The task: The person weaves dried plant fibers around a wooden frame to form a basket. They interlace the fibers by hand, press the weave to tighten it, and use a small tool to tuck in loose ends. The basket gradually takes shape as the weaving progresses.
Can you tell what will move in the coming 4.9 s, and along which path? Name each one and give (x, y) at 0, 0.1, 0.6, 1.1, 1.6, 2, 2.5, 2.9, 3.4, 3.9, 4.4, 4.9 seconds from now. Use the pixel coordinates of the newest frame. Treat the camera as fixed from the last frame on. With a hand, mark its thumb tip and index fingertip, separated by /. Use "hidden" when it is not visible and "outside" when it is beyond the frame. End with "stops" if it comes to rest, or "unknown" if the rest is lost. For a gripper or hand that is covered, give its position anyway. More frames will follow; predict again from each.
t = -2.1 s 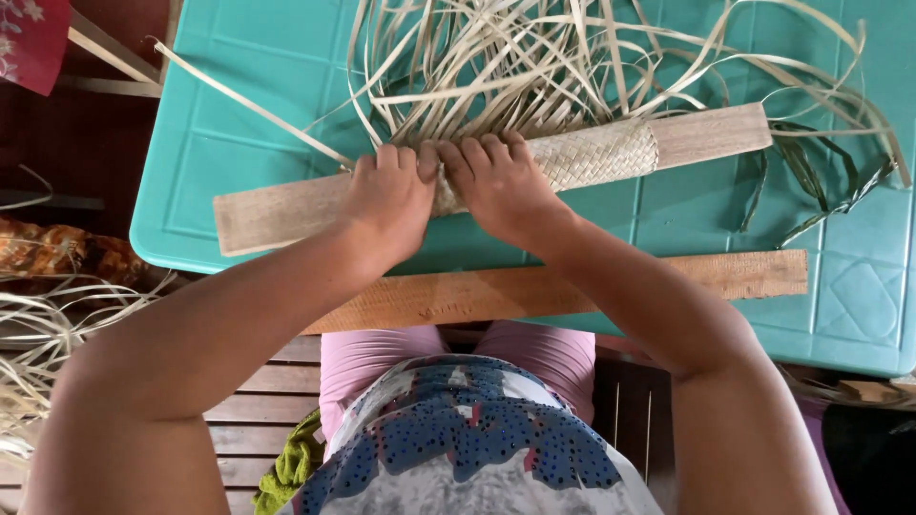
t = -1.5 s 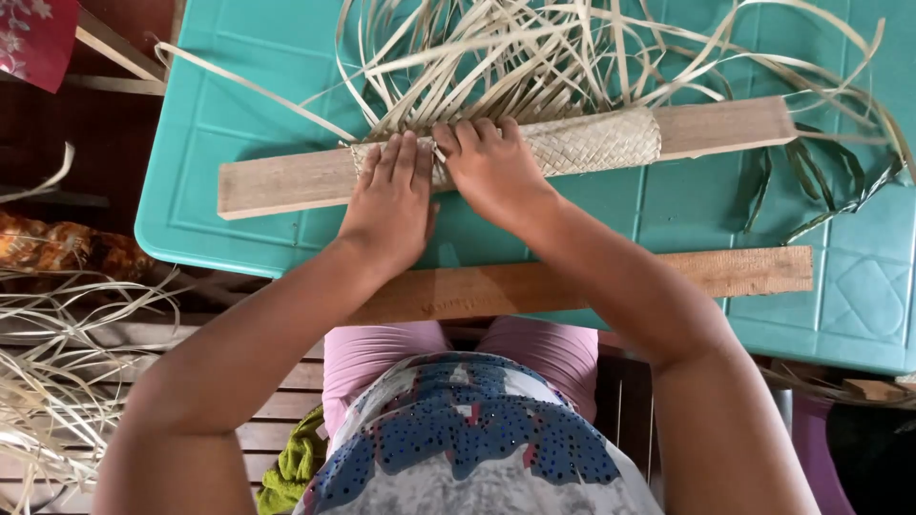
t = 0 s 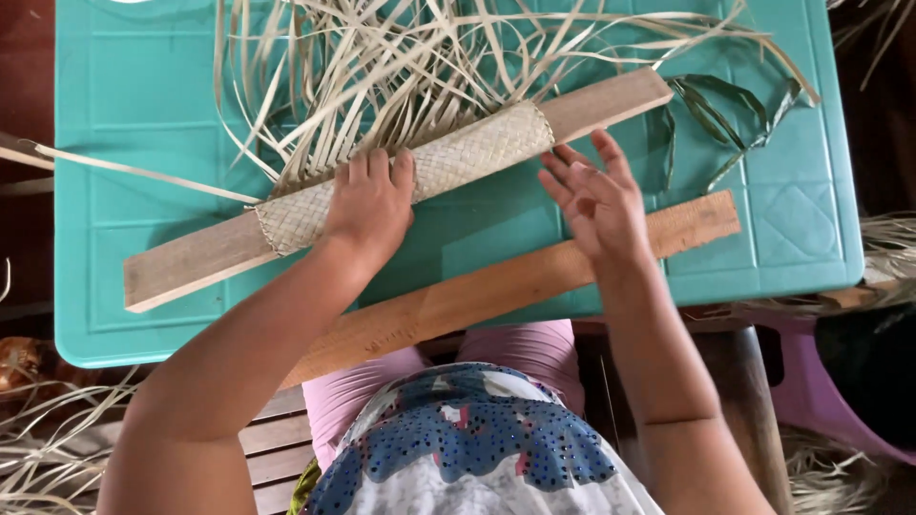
woven palm-leaf piece with loose strands: (415, 172) (416, 172) (415, 176) (394, 179) (396, 191) (405, 195) (398, 195) (401, 202) (419, 185) (446, 197) (473, 262) (480, 256)
pale wooden plank: (405, 183) (406, 183) (408, 184) (409, 180) (419, 188) (422, 196) (421, 195) (421, 201) (423, 185) (450, 197) (486, 267) (492, 257)
left hand: (407, 196)/(401, 154) (404, 184)/(402, 149) (400, 218)/(401, 155) (455, 201)/(448, 124) (460, 193)/(463, 127) (476, 212)/(478, 125) (499, 143)/(469, 116) (490, 135)/(472, 137) (495, 270)/(490, 240) (423, 278)/(429, 285) (429, 303)/(443, 292) (472, 275)/(449, 255)
right hand: (574, 170)/(590, 139) (556, 184)/(560, 157) (501, 141)/(495, 136) (495, 145)/(481, 141) (533, 129)/(488, 119) (547, 125)/(500, 112) (564, 126)/(502, 125) (506, 133)/(504, 136) (530, 127)/(520, 120) (569, 149)/(559, 128) (589, 217)/(574, 200) (588, 210)/(571, 196)

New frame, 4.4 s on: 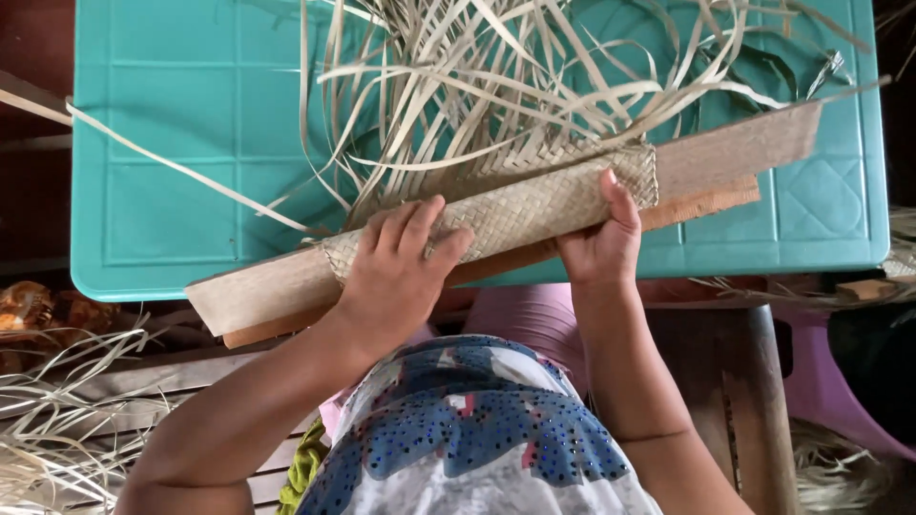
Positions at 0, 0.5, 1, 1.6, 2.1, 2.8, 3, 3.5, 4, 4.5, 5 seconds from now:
woven palm-leaf piece with loose strands: (491, 212) (499, 205) (502, 223) (499, 236) (494, 222) (482, 218) (475, 217) (487, 232) (491, 231) (474, 238) (458, 245)
pale wooden plank: (504, 217) (510, 206) (491, 228) (482, 243) (479, 229) (462, 224) (464, 222) (466, 238) (469, 237) (455, 242) (431, 258)
left hand: (446, 243)/(460, 233) (491, 219)/(469, 192) (466, 224)/(507, 199) (447, 237)/(514, 218) (458, 216)/(524, 211) (442, 230)/(476, 194) (470, 310)/(494, 283) (374, 276)/(421, 284) (381, 270)/(421, 292) (365, 266)/(398, 290) (368, 286)/(405, 288)
right hand: (610, 174)/(595, 158) (611, 164)/(594, 151) (628, 230)/(639, 230) (579, 283)/(592, 276) (556, 250)/(571, 230) (511, 203)/(491, 185) (516, 206)/(494, 182) (527, 214)/(496, 196) (531, 221)/(496, 194) (460, 279)/(438, 205) (374, 271)/(358, 231)

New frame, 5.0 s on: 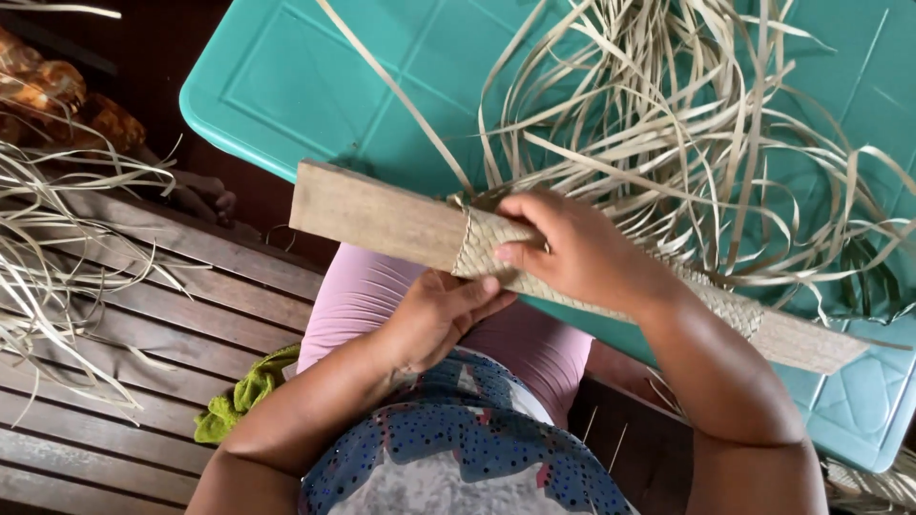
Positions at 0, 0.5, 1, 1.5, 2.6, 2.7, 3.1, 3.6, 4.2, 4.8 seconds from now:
woven palm-leaf piece with loose strands: (601, 275) (610, 279) (609, 276) (623, 286) (612, 269) (614, 268) (617, 260) (621, 251) (623, 264) (630, 266)
pale wooden plank: (565, 272) (575, 279) (571, 274) (562, 272) (577, 261) (580, 259) (576, 249) (588, 250) (594, 257) (613, 263)
orange-brown wooden slat: (608, 307) (608, 307) (608, 307) (608, 307) (707, 330) (769, 353) stops
left hand: (504, 268)/(516, 285) (502, 283)/(499, 245) (492, 282)/(493, 246) (513, 283)/(507, 234) (360, 175)/(362, 153) (378, 186)/(378, 163) (487, 222)/(486, 230) (490, 216)/(478, 231) (509, 274)/(508, 245) (551, 271)/(525, 252)
right hand: (497, 254)/(501, 209) (504, 253)/(492, 232) (500, 256)/(500, 225) (516, 276)/(512, 214) (508, 233)/(495, 192) (512, 242)/(497, 193) (508, 232)/(501, 186) (485, 268)/(501, 197) (492, 275)/(513, 188) (681, 324)/(703, 257)

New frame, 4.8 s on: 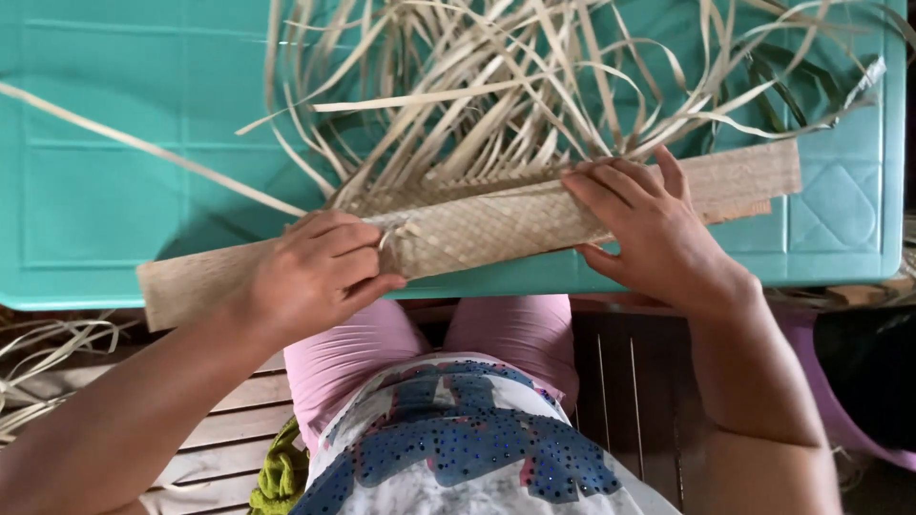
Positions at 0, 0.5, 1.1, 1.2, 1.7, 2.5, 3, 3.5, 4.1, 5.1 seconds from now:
woven palm-leaf piece with loose strands: (494, 226) (501, 227) (493, 212) (491, 210) (492, 213) (475, 207) (476, 214) (490, 211) (490, 208) (485, 216)
left hand: (406, 278)/(371, 271) (458, 272)/(453, 254) (512, 261)/(524, 225) (513, 262)/(527, 223) (512, 259)/(576, 199) (517, 261)/(566, 183) (519, 261)/(558, 183) (520, 258)/(564, 178) (525, 266)/(560, 175) (552, 272)/(555, 181)
right hand: (588, 250)/(568, 175) (613, 225)/(570, 176) (627, 243)/(649, 175) (662, 258)/(695, 208) (654, 291)/(657, 234) (601, 258)/(614, 206) (610, 253)/(616, 170) (632, 299)/(642, 241) (629, 261)/(636, 228) (617, 220)/(621, 208)

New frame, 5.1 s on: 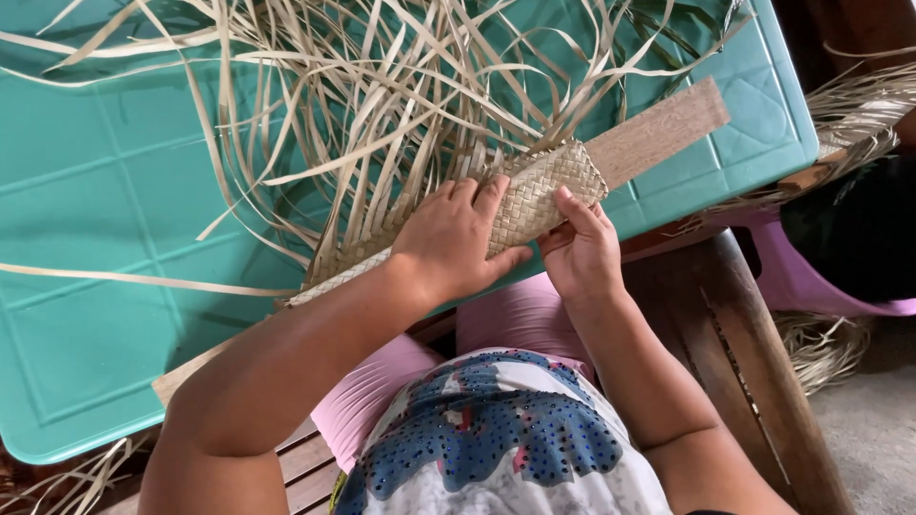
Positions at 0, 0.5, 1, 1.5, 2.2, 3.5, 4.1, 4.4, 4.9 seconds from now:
left hand: (524, 259)/(500, 179) (545, 209)/(522, 162) (549, 198)/(525, 164) (557, 184)/(531, 153) (553, 187)/(524, 160) (532, 190)/(521, 175) (533, 186)/(542, 137) (493, 198)/(521, 168) (356, 358)/(294, 325)
right hand: (566, 193)/(566, 181) (568, 197)/(570, 195) (567, 191)/(575, 202) (591, 197)/(596, 186) (598, 209)/(626, 181) (595, 215)/(627, 199) (535, 232)/(531, 174) (530, 238)/(522, 176) (529, 235)/(519, 182)

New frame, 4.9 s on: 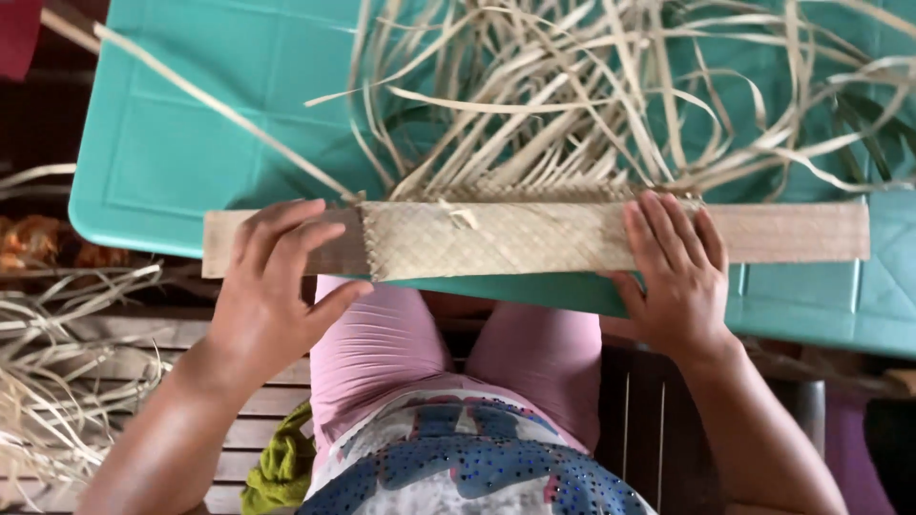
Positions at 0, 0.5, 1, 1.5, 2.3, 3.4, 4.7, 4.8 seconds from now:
woven palm-leaf piece with loose strands: (530, 236) (517, 232) (526, 234) (526, 236) (505, 238) (529, 237) (506, 223) (503, 223)
pale wooden plank: (535, 237) (522, 237) (529, 238) (534, 239) (512, 239) (525, 241) (477, 230) (491, 232)
left hand: (379, 292)/(342, 225) (406, 295)/(363, 196) (401, 262)/(425, 198) (413, 289)/(416, 197) (371, 289)/(319, 210) (548, 307)/(541, 258) (690, 290)/(747, 215) (686, 294)/(745, 216)
right hand: (608, 267)/(628, 208) (601, 266)/(626, 207) (607, 265)/(620, 209) (610, 272)/(609, 208) (612, 258)/(607, 207) (610, 278)/(617, 219) (849, 240)/(855, 228) (842, 264)/(853, 248)

